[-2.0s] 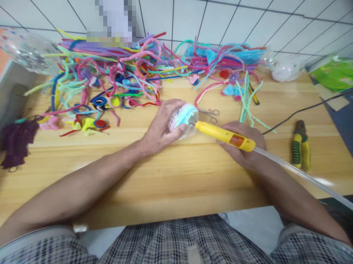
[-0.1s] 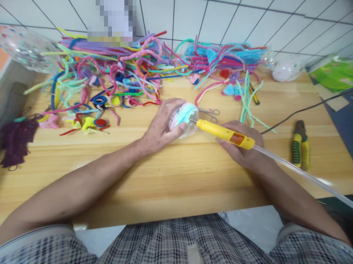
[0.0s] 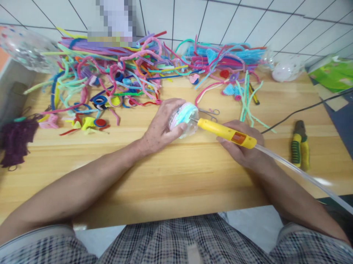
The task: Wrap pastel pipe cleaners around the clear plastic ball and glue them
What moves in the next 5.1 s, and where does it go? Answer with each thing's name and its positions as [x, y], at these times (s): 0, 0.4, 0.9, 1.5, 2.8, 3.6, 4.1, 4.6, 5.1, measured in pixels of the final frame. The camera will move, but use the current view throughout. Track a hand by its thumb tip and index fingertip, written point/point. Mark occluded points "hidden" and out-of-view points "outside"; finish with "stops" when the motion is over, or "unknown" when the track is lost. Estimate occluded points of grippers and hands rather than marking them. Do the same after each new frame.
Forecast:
yellow hot glue gun: [227, 133] [230, 133] [226, 134] [229, 133] [227, 134] [217, 137] [211, 139] stops

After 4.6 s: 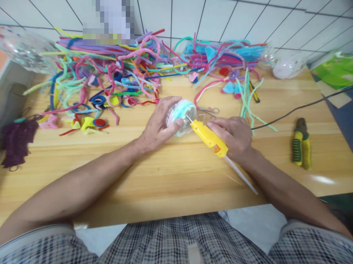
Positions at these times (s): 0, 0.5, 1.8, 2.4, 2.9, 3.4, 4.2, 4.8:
clear plastic ball wrapped in pastel pipe cleaners: [181, 117] [181, 118] [181, 118] [182, 117] [180, 117] [175, 109] [174, 109] [176, 103]
yellow hot glue gun: [210, 138] [209, 138] [212, 138] [209, 139] [213, 137] [207, 125] [203, 128] [203, 118]
left hand: [182, 123]/[183, 100] [182, 123]/[182, 100] [181, 123]/[182, 99] [182, 124]/[183, 100] [181, 122]/[181, 100] [176, 115]/[174, 92] [174, 114]/[173, 92] [176, 104]/[173, 84]
right hand: [208, 144]/[202, 125] [209, 144]/[203, 126] [212, 144]/[205, 124] [208, 144]/[202, 125] [211, 139]/[205, 122] [206, 119]/[198, 108] [205, 120]/[198, 112] [206, 114]/[201, 104]

